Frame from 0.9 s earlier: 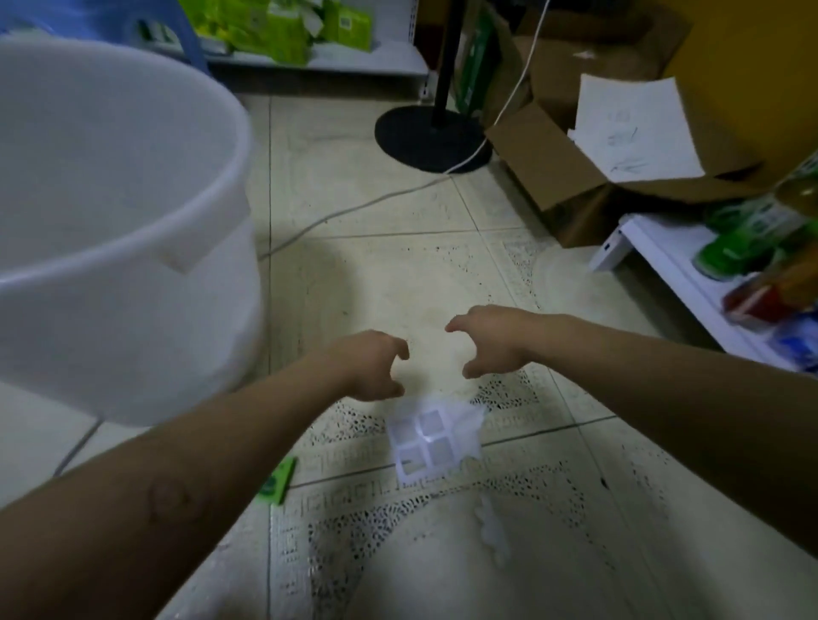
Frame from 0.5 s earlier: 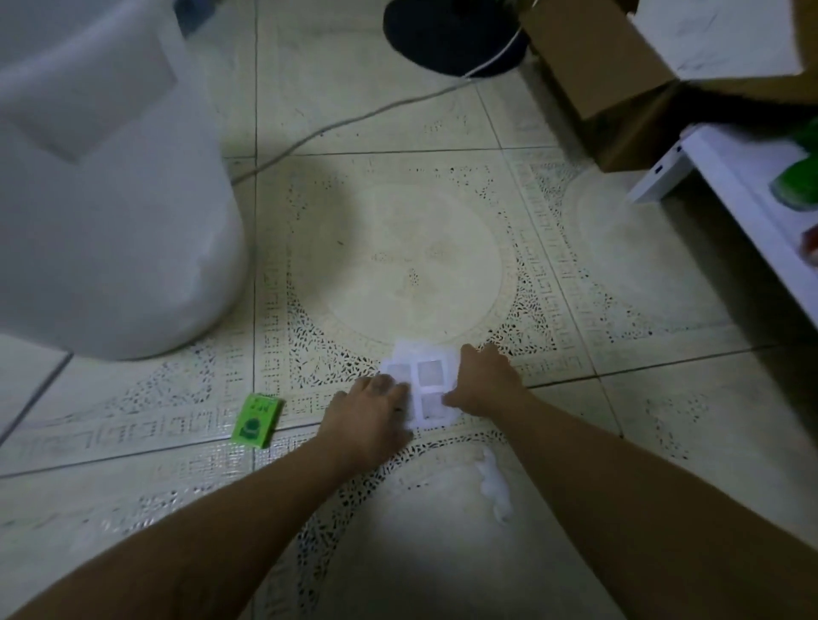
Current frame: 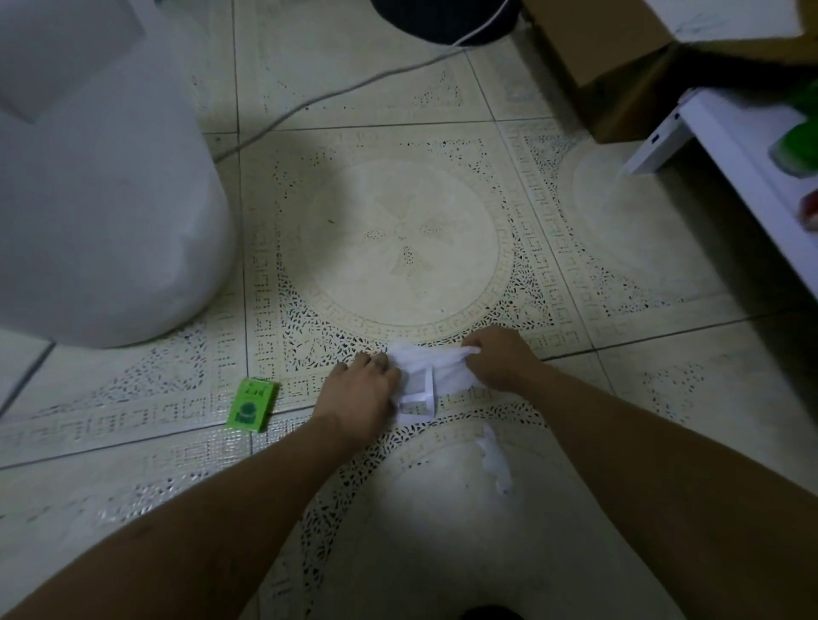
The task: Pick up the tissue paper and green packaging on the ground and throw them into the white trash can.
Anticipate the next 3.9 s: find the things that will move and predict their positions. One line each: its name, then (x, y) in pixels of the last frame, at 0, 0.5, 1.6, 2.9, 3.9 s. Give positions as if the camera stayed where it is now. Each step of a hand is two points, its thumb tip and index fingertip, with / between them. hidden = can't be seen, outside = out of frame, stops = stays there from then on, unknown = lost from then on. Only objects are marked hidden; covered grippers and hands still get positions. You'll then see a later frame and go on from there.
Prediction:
white tissue paper: (442, 368) (451, 450) outside hidden hidden
white grid-shaped packaging piece: (412, 392) (414, 394) outside hidden hidden
small green packet: (252, 404) (252, 404) (252, 404) (252, 404) (321, 308)
left hand: (394, 400)/(396, 374) (395, 389)/(389, 393) outside (336, 218)/(341, 171) (337, 318)/(320, 293)
right hand: (476, 360)/(478, 369) (488, 473)/(501, 447) outside (330, 206)/(364, 152) (362, 340)/(387, 287)

